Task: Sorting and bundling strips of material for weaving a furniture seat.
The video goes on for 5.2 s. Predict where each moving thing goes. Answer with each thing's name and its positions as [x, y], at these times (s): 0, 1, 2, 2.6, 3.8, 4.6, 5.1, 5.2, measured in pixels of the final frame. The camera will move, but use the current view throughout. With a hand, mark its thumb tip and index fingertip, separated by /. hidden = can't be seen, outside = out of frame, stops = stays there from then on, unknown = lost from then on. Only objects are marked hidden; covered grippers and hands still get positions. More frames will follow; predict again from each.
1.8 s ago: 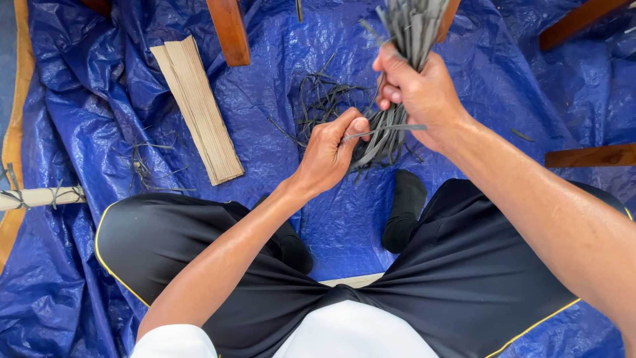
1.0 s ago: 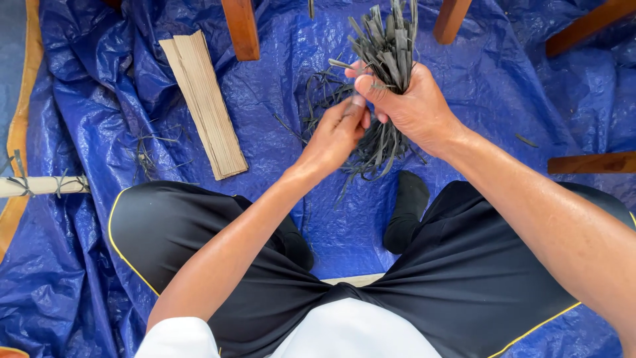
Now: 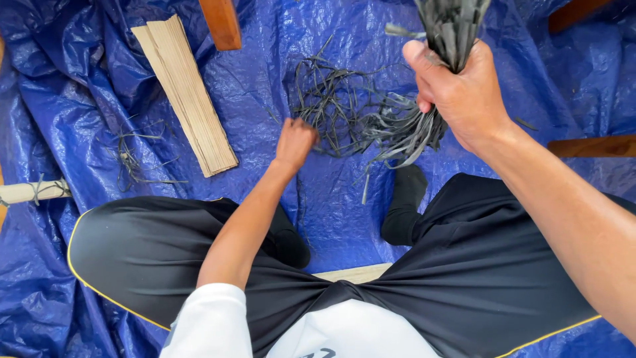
bundle of dark grey strips: [437, 80] [432, 94] [494, 92] [517, 96] [452, 56] [435, 81] [453, 73] [465, 73]
loose tangle of thin dark strips: [330, 107] [330, 107] [330, 107] [350, 100] [344, 148] stops
left hand: [312, 142]/[313, 144] [358, 83]/[358, 70] [326, 137]/[327, 131] [327, 135]/[330, 123] [334, 52]/[340, 59] [250, 33]/[253, 54] [243, 33]/[244, 38] [214, 23]/[219, 27]
right hand: [411, 48]/[428, 72] [413, 57]/[400, 82] [497, 43]/[483, 74] [513, 78]/[499, 85] [420, 53]/[424, 38] [400, 53]/[418, 83] [431, 30]/[417, 61] [441, 26]/[426, 57]

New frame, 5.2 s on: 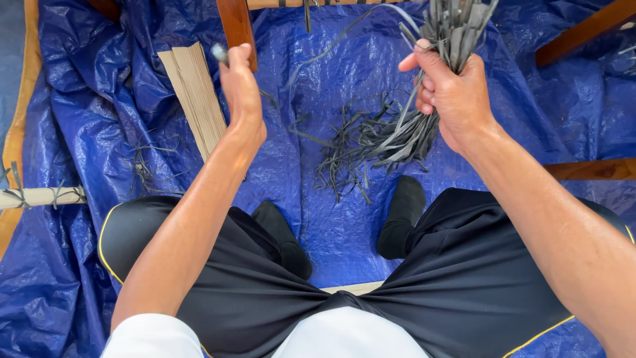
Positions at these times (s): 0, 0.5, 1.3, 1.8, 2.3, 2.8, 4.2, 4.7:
bundle of dark grey strips: [437, 82] [378, 122] [408, 99] [420, 87] [410, 81] [384, 102] [447, 100] [451, 88]
left hand: [249, 50]/[250, 54] [324, 45]/[354, 66] [352, 121]/[342, 129] [345, 146]/[345, 136] [316, 95]/[321, 96] [334, 102]/[334, 99] [313, 134]/[314, 123] [439, 62]/[441, 60]
right hand: [417, 47]/[409, 71] [361, 121]/[358, 127] [396, 59]/[377, 76] [411, 45]/[401, 70] [393, 60]/[388, 80] [362, 103]/[371, 107] [429, 91]/[428, 99] [425, 88]/[431, 82]

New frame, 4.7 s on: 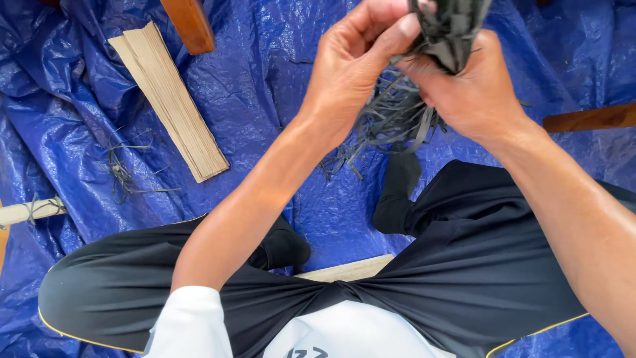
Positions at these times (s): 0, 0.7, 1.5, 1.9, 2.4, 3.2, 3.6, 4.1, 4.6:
bundle of dark grey strips: [432, 65] [511, 52] [470, 45] [469, 46] [492, 74] [478, 67] [430, 73] [406, 72] [364, 99]
loose tangle of thin dark strips: [343, 157] [343, 157] [343, 157] [343, 157] [343, 157] [329, 118] [315, 125] stops
small clump of grey strip scraps: hidden hidden hidden hidden hidden [321, 131] [260, 112] [224, 101] [190, 109]
left hand: [411, 29]/[415, 22] [385, 140]/[386, 136] [350, 30]/[360, 8] [417, 55]/[409, 16] [431, 160]/[424, 132] [309, 133]/[312, 135] [233, 105]/[244, 110] [233, 98]/[238, 99] [212, 94]/[228, 96]
right hand: [397, 68]/[405, 57] [497, 26]/[489, 63] [436, 20]/[441, 12] [448, 9]/[438, 33] [500, 8]/[500, 23] outside/[474, 13] [404, 13]/[420, 45] [376, 56]/[388, 13] [336, 92]/[330, 61]

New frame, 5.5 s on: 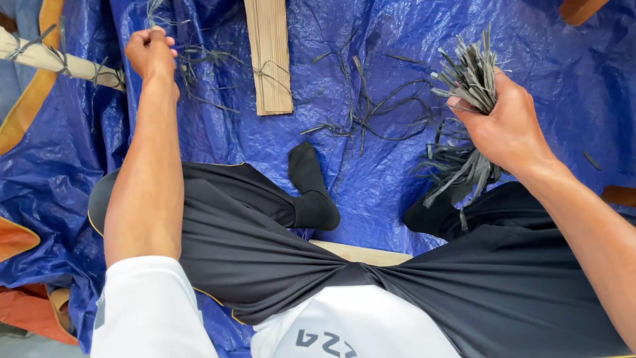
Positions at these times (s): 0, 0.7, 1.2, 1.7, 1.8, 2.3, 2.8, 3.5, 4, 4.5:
bundle of dark grey strips: [472, 114] [466, 113] [405, 120] [458, 113] [463, 112] [464, 110] [508, 112] [574, 98] [586, 134] [597, 126]
small clump of grey strip scraps: [159, 22] [256, 35] [207, 10] outside outside [210, 59] stops
left hand: [159, 28]/[160, 31] outside unknown
right hand: [452, 104]/[461, 90] [442, 96]/[444, 81] [381, 141]/[375, 92] [427, 92]/[424, 102] [436, 89]/[431, 101] [436, 87]/[433, 102] [487, 84]/[479, 97] [571, 69]/[554, 63] [579, 105]/[565, 110] [580, 98]/[582, 123]

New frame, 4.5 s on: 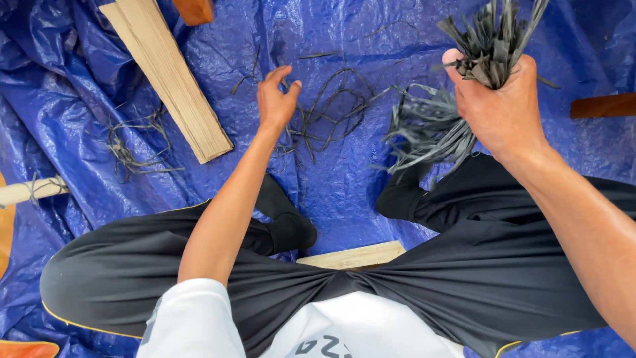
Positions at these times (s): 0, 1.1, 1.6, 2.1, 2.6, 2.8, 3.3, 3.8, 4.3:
bundle of dark grey strips: [472, 89] [460, 91] [463, 93] [471, 88] [462, 88] [456, 92] [442, 96] [445, 96] [458, 89]
left hand: [297, 84]/[287, 70] [313, 97]/[301, 85] [425, 105]/[432, 84] [334, 91]/[342, 78] [294, 95]/[294, 92] [290, 76]/[288, 75] [149, 107]/[150, 99] [284, 130]/[290, 121] [288, 125]/[288, 124]
right hand: [444, 66]/[457, 91] [439, 80]/[447, 107] [440, 81]/[447, 60] [456, 82]/[455, 80] [450, 72]/[450, 82] [441, 64]/[445, 87] [421, 72]/[430, 85] [422, 66]/[435, 85] [435, 70]/[448, 90]

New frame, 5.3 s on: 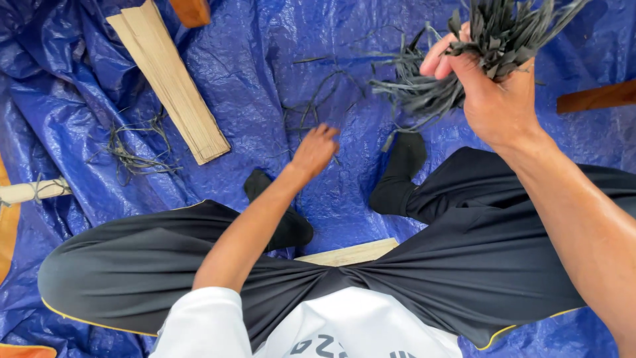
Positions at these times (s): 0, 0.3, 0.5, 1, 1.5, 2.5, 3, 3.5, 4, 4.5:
bundle of dark grey strips: [472, 65] [466, 61] [468, 65] [484, 65] [517, 73] [467, 60] [480, 70] [457, 85] [514, 71] [517, 59]
left hand: [330, 147]/[333, 146] [325, 166]/[327, 162] [332, 152]/[337, 139] [439, 57]/[459, 30] [348, 98]/[355, 90] [384, 41]/[398, 25] [343, 115]/[338, 95] [408, 125]/[424, 94] [372, 113]/[384, 105] [379, 110]/[373, 85]
right hand: [448, 48]/[448, 45] [448, 41]/[450, 61] [453, 33]/[452, 46] [458, 47]/[462, 36] [496, 63]/[495, 80] [448, 52]/[444, 53] [463, 48]/[454, 65] [438, 60]/[428, 72] [503, 44]/[491, 71] [505, 42]/[491, 74]

